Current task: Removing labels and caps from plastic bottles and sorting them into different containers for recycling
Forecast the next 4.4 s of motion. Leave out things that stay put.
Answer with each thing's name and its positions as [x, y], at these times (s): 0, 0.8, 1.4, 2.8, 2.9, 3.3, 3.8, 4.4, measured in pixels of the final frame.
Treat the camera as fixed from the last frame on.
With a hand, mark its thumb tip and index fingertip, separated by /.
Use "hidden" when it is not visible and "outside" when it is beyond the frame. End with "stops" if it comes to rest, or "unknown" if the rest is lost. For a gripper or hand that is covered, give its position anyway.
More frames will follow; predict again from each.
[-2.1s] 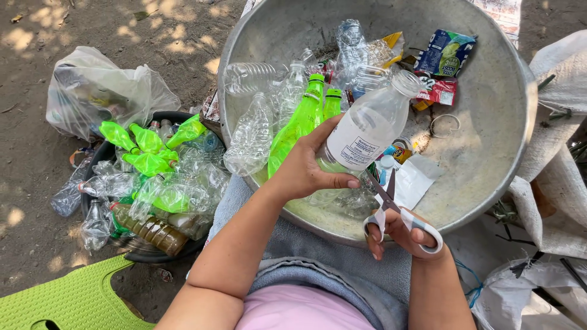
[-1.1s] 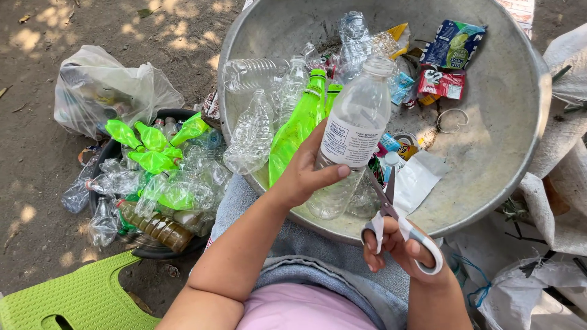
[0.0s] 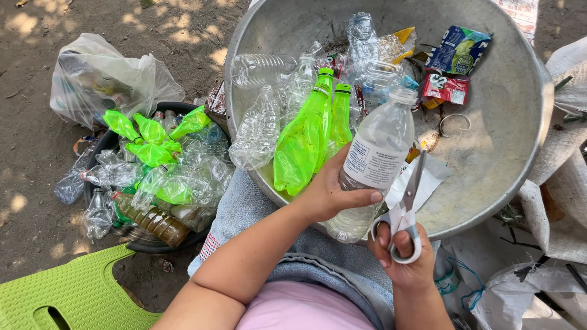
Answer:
clear plastic water bottle: [374, 163] [351, 149] [366, 156] [379, 164] [385, 162] [386, 162] [380, 171] [367, 168]
white-handled scissors: [404, 213] [402, 187] hidden hidden hidden hidden hidden hidden
white bottle label: [372, 165] [351, 142] [369, 151] [382, 157] [386, 161] [387, 161] [398, 163] [409, 172]
left hand: [374, 201]/[374, 148] [354, 170]/[351, 141] [363, 174]/[364, 144] [361, 174]/[372, 140] [364, 175]/[372, 140] [380, 211]/[375, 142] [373, 211]/[362, 127] [354, 186]/[362, 134]
right hand: [404, 233]/[384, 236] [415, 197]/[415, 194] [382, 173]/[396, 161] [375, 198]/[404, 164] [383, 188]/[408, 168] [411, 179]/[408, 176] [445, 181]/[438, 178] [419, 190]/[431, 153]

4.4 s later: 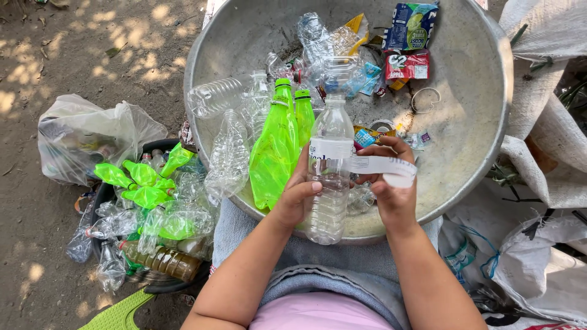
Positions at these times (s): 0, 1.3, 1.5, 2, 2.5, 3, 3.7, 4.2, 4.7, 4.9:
clear plastic water bottle: [329, 169] [350, 164] [349, 167] [357, 170] [350, 177] [362, 168] [354, 194] [295, 173] [301, 160] [298, 161]
white-handled scissors: hidden hidden hidden hidden hidden hidden [362, 171] [362, 171] [362, 171] [345, 165]
white bottle label: [369, 163] [379, 182] [391, 181] [389, 189] [415, 175] [374, 176] [423, 185] [415, 182] [375, 199] [375, 199]
left hand: [318, 190]/[318, 135] [354, 208]/[334, 133] [354, 212]/[338, 144] [344, 199]/[341, 145] [326, 199]/[349, 159] [339, 175]/[345, 147] [330, 196]/[352, 155] [250, 188]/[333, 162] [263, 174]/[315, 156] [254, 173]/[309, 168]
right hand: [379, 181]/[388, 139] [371, 164]/[377, 171] [394, 157]/[395, 163] [382, 162]/[387, 167] [425, 155]/[421, 151] [381, 165]/[390, 158] [447, 151]/[445, 150] [422, 153]/[427, 148] [403, 161]/[397, 152] [389, 173]/[390, 170]

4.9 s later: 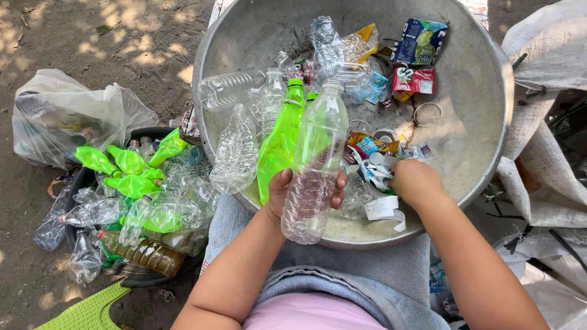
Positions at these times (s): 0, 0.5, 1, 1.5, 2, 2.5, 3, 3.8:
clear plastic water bottle: [316, 163] [324, 165] [325, 166] [337, 175] [362, 138] [396, 132] stops
white-handled scissors: [380, 171] [429, 139] [503, 194] hidden hidden hidden hidden hidden
large metal basin: [352, 112] [352, 112] [352, 112] [352, 112] [352, 112] [352, 112] [339, 113] [469, 56]
left hand: [278, 171]/[333, 171] [291, 168]/[343, 172] [308, 175]/[346, 155] [320, 175]/[354, 177] [359, 163]/[337, 127] [210, 225]/[198, 208] [277, 206]/[284, 206] [367, 142]/[352, 136]
right hand: [396, 182]/[396, 179] [451, 158]/[456, 146] [478, 194]/[488, 193] [498, 191]/[503, 184] [363, 196]/[385, 164] [464, 215]/[478, 200] [432, 200]/[430, 194] [572, 189]/[572, 187]

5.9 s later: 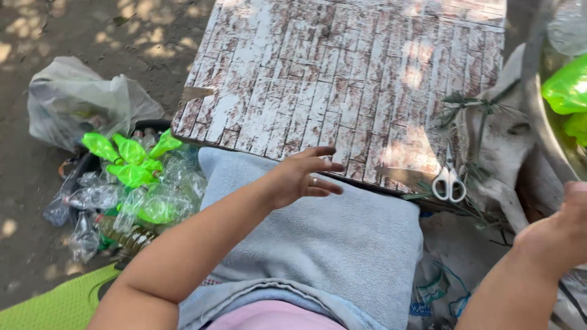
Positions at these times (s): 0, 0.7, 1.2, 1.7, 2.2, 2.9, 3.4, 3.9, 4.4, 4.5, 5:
large metal basin: [559, 92] hidden hidden hidden hidden hidden hidden hidden hidden hidden outside
black tub of bottles: [136, 191] [136, 191] [136, 191] [136, 191] [137, 174] [140, 174] [110, 171] [63, 179] [51, 160] [44, 149] [241, 61]
left hand: [330, 162]/[334, 150] [141, 259]/[147, 262] [125, 260]/[142, 267] [112, 253]/[129, 256] [149, 252]/[148, 263] [141, 261]/[135, 263] [112, 270]/[105, 274] [89, 294]/[80, 301] [33, 312]/[29, 307] [5, 309]/[17, 307] [114, 152]/[94, 143]
right hand: [578, 188]/[571, 197] [117, 168]/[121, 149] [186, 148]/[200, 142] [192, 145]/[212, 150] [188, 138]/[205, 143] [223, 163]/[223, 156] [218, 153]/[219, 147] [191, 126]/[193, 121] [213, 109]/[213, 110] [223, 107]/[221, 108] [395, 111]/[398, 101]

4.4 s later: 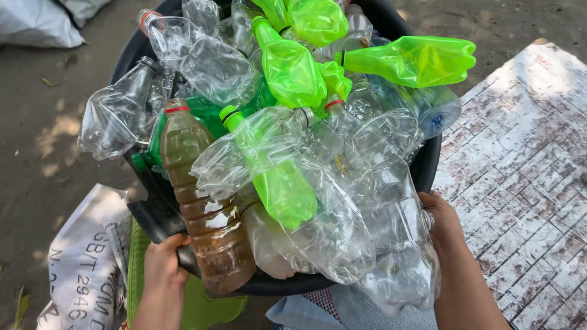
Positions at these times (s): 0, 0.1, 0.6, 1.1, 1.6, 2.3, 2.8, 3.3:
black tub of bottles: [277, 142] [288, 137] [480, 179] outside [584, 260] outside stops
light blue towel: [349, 310] [349, 310] [349, 310] [349, 310] [349, 310] outside outside outside
left hand: [181, 239]/[180, 232] [177, 227]/[181, 231] [338, 182]/[321, 158] [453, 214]/[442, 197] [440, 189]/[435, 181] [400, 242]/[396, 233] [351, 205]/[346, 199] outside
right hand: [419, 196]/[414, 193] [438, 207]/[431, 203] outside outside outside outside outside outside

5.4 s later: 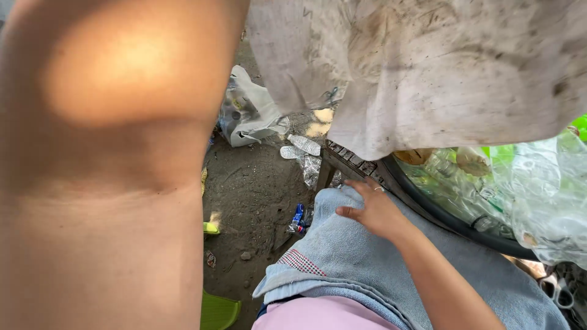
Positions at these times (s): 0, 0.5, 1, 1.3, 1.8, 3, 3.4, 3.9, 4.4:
white woven sack with lettering: hidden hidden [379, 67] [253, 180] [235, 177] [295, 166] [291, 161] [235, 152] [267, 175]
right hand: [339, 208]/[348, 181] [326, 152]/[338, 121] [305, 127]/[299, 97] [292, 97]/[290, 73] [239, 168]/[260, 114] [309, 159]/[310, 147] [294, 157]/[294, 143] [375, 112]/[379, 94] [314, 140]/[342, 95]

